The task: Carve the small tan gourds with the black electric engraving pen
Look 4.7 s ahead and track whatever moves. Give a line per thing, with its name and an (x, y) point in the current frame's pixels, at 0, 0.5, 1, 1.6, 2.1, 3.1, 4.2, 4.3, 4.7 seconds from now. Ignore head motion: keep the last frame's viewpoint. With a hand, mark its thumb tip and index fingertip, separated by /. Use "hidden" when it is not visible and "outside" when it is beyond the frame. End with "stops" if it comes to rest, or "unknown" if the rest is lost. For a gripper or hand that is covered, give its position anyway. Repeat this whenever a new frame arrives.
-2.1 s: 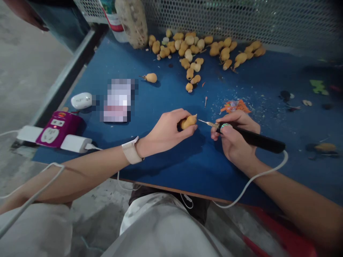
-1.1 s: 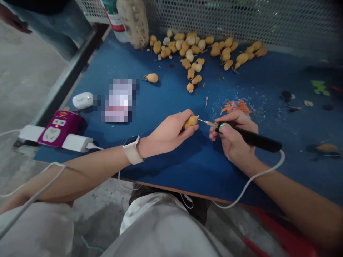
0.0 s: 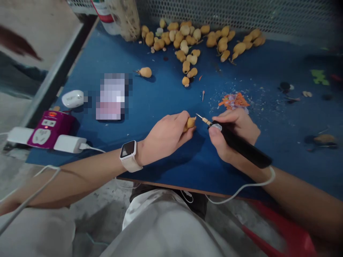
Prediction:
black electric engraving pen: (238, 144) (237, 146) (236, 145) (237, 147) (237, 147) (237, 145) (238, 144) (241, 143) (247, 120)
left hand: (191, 126)/(183, 129) (190, 123)/(181, 125) (189, 124)/(182, 126) (190, 124)/(182, 127) (189, 124)/(183, 127) (191, 124)/(183, 128) (192, 124)/(182, 127) (195, 124)/(183, 127) (210, 120)/(202, 125)

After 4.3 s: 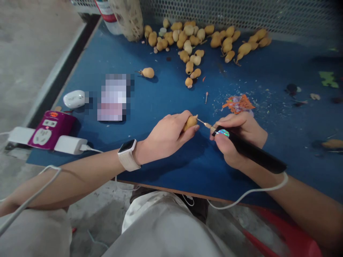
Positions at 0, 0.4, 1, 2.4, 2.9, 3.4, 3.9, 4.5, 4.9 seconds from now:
black electric engraving pen: (248, 148) (255, 124) (247, 123) (252, 123) (254, 126) (258, 131) (260, 138) (262, 142) (266, 144)
left hand: (198, 126)/(186, 130) (215, 124)/(205, 128) (215, 128)/(196, 135) (211, 126)/(194, 133) (211, 125)/(192, 133) (212, 129)/(192, 135) (207, 126)/(191, 133) (206, 126)/(190, 133) (208, 128)/(192, 134)
right hand: (212, 132)/(217, 129) (240, 115)/(229, 116) (225, 117)/(218, 120) (235, 113)/(225, 118) (232, 116)/(224, 119) (229, 120)/(225, 120) (229, 123)/(224, 123) (223, 123)/(223, 125) (233, 127)/(229, 126)

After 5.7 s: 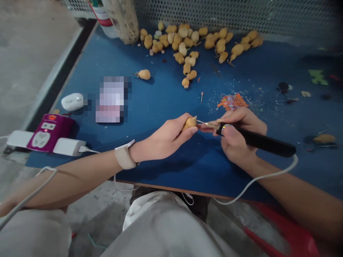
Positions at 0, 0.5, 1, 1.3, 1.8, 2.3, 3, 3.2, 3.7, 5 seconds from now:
black electric engraving pen: (254, 139) (253, 139) (254, 139) (254, 140) (254, 139) (254, 139) (255, 138) (254, 138) (256, 135) (259, 134)
left hand: (200, 126)/(188, 133) (200, 125)/(188, 133) (200, 126)/(188, 133) (200, 126)/(187, 133) (201, 127)/(188, 133) (201, 127)/(188, 134) (201, 128)/(187, 134) (201, 128)/(187, 134) (207, 117)/(189, 132) (201, 123)/(190, 132)
right hand: (219, 128)/(219, 125) (219, 126)/(220, 125) (220, 127)/(220, 125) (220, 127)/(220, 126) (220, 127)/(219, 126) (219, 126)/(219, 125) (219, 126)/(218, 126) (220, 126)/(219, 126) (225, 122)/(223, 121) (231, 119)/(224, 118)

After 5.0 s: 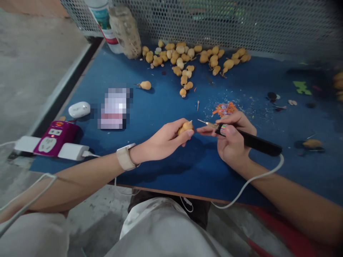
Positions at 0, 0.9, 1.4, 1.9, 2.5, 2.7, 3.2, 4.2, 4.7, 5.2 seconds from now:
black electric engraving pen: (247, 139) (243, 134) (244, 134) (243, 134) (243, 133) (244, 133) (245, 132) (245, 134) stops
small tan gourd: (186, 127) (190, 93) stops
small tan gourd: (188, 86) (183, 74) (181, 80) (177, 84) (173, 90) (176, 93) (180, 112) (190, 128) stops
left hand: (197, 130)/(187, 137) (191, 84)/(188, 80) (196, 92)/(186, 86) (174, 59)/(172, 71) (172, 66)/(176, 87) (172, 78)/(176, 90) (185, 121)/(186, 110) (193, 137)/(196, 125) stops
right hand: (222, 126)/(217, 125) (219, 118)/(216, 123) (220, 118)/(216, 124) (220, 118)/(215, 123) (220, 117)/(217, 124) (220, 117)/(217, 123) (220, 115)/(218, 122) (211, 123)/(213, 131) stops

